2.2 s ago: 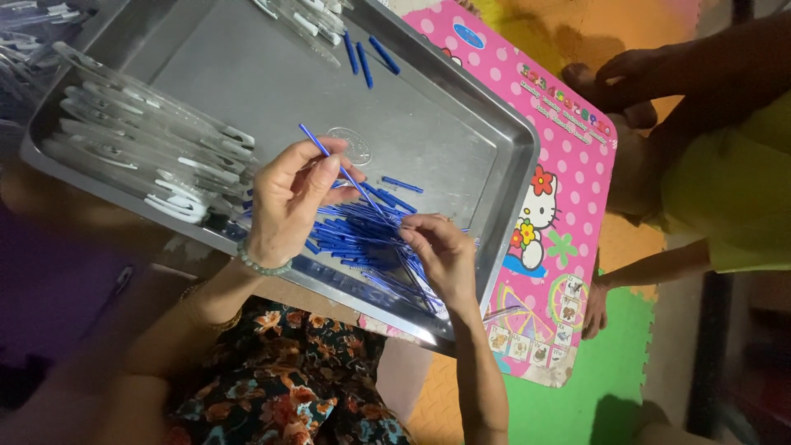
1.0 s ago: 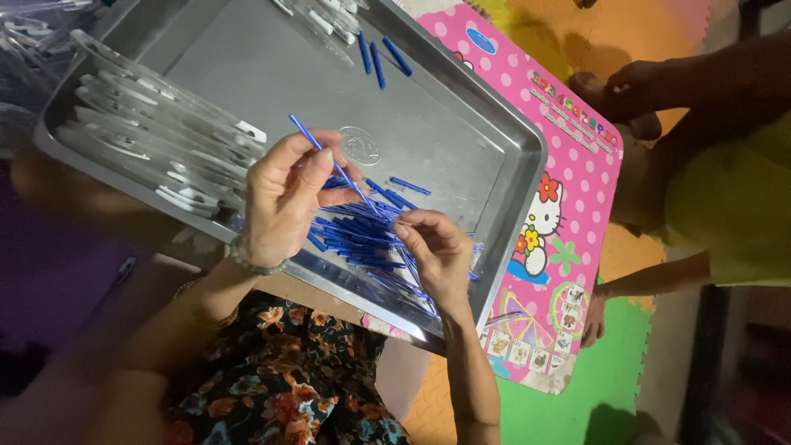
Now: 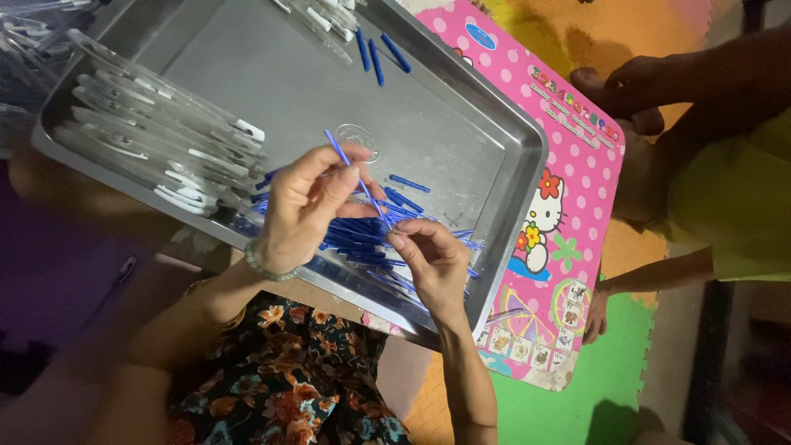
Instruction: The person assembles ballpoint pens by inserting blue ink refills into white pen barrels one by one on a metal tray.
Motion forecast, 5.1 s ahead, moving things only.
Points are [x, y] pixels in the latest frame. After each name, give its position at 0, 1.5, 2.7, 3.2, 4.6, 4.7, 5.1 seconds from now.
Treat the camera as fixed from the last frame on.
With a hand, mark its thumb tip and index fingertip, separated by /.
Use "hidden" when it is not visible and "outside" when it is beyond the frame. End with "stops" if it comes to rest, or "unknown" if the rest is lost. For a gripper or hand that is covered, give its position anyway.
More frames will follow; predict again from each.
thin blue ink refill: [358, 179] [440, 190] [476, 223] [490, 231] [519, 229] [512, 226] [467, 220]
left hand: [353, 168]/[370, 150] [449, 193]/[468, 165] [251, 112]/[253, 118] [232, 127]/[227, 131] [425, 234]/[442, 220] [424, 241]/[441, 222] [424, 235]/[450, 213]
right hand: [388, 239]/[396, 227] [429, 246]/[432, 233] [448, 236]/[441, 239] [459, 241]/[454, 239] [464, 229]/[474, 223] [460, 226]/[463, 219] [506, 241]/[512, 177]

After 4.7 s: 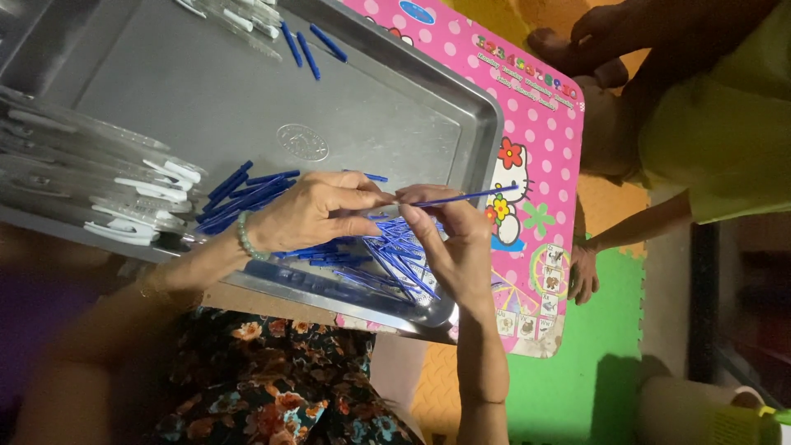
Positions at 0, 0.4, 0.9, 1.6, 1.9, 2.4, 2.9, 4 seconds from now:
thin blue ink refill: [457, 198] [410, 198] hidden hidden hidden hidden hidden hidden
clear pen barrel with white clip: [352, 211] [350, 211] [341, 195] [350, 217] [349, 221] [346, 221] [351, 222] [348, 211]
short blue pen plunger: [366, 176] [366, 176] [392, 180] [437, 187] [445, 181] [421, 194] [422, 202] [394, 186]
left hand: [377, 227]/[392, 205] [373, 221]/[397, 195] [355, 194]/[377, 166] [376, 216]/[398, 185] [379, 219]/[401, 187] [374, 221]/[395, 193] [376, 226]/[395, 202] [351, 200]/[375, 190]
right hand: [405, 206]/[408, 198] [445, 214]/[448, 147] [385, 184]/[383, 175] [436, 190]/[450, 165] [427, 190]/[464, 151] [432, 190]/[437, 164] [421, 198]/[432, 191] [405, 206]/[405, 171]

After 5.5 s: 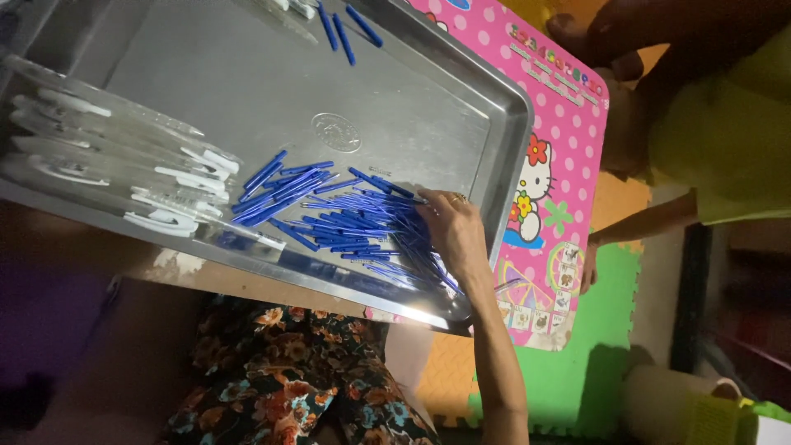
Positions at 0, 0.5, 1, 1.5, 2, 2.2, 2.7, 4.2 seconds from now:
thin blue ink refill: hidden hidden hidden [352, 150] [323, 132] [327, 134] [326, 137] [21, 102]
pile of clear pen barrels with white clips: [124, 151] [124, 151] [124, 151] [124, 151] [124, 151] [124, 151] [124, 151] [145, 91]
right hand: [416, 207]/[415, 193] [415, 215]/[412, 203] [417, 215]/[419, 212] [382, 162]/[381, 142] [379, 188]/[381, 187] [379, 192]/[379, 190] [374, 191]/[374, 186] [160, 154]/[129, 97]

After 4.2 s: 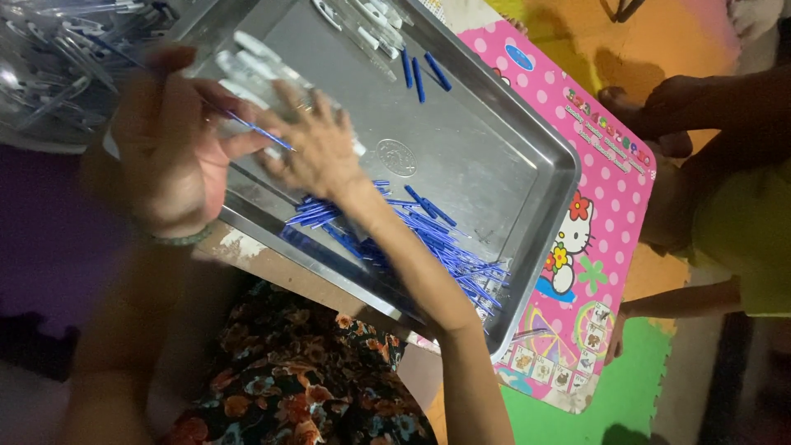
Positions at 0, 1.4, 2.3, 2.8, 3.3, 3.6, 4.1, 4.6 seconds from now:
thin blue ink refill: [204, 101] [374, 144] hidden hidden hidden hidden hidden hidden
clear pen barrel with white clip: hidden [434, 226] [437, 220] [423, 221] [430, 233] [426, 237] [430, 243] [430, 248]
short blue pen plunger: hidden hidden hidden hidden [499, 212] [503, 222] [509, 227] [507, 229]
pile of clear pen barrels with white clips: [272, 105] [333, 95] stops
left hand: [188, 85]/[197, 55] [381, 145]/[399, 118] [457, 219]/[471, 194] [439, 199]/[462, 169] [447, 223]/[469, 202] [453, 242]/[474, 214] [453, 243]/[479, 222] [456, 245]/[485, 225]
right hand: [261, 157]/[249, 107] [420, 225]/[424, 201] [427, 226]/[428, 219] [417, 216]/[414, 208] [502, 215]/[518, 192] [520, 219]/[520, 207] [526, 224]/[529, 218] [522, 227]/[524, 217]

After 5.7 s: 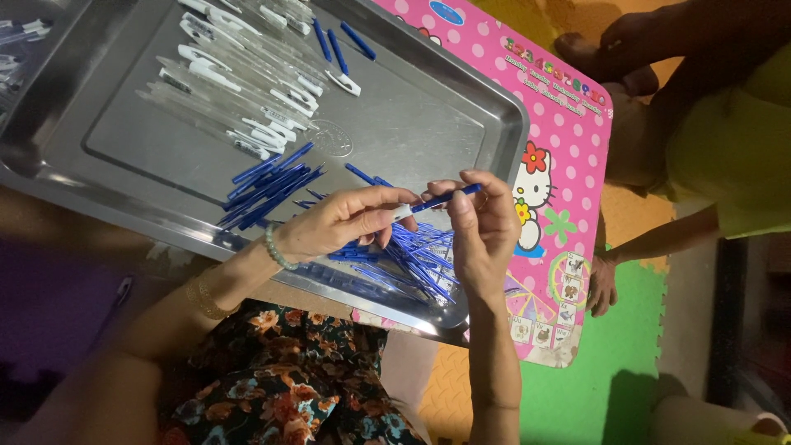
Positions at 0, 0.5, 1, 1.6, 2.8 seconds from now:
short blue pen plunger: [445, 198] [437, 203] [430, 206] [418, 191] [419, 198]
left hand: [391, 216]/[421, 196] [389, 219]/[416, 203] [395, 222]/[419, 207] [390, 205]/[415, 204] [380, 232]/[395, 242]
right hand: [461, 198]/[465, 172] [440, 201]/[445, 179] [422, 207]/[439, 184] [436, 203]/[418, 176] [425, 191]/[420, 189]

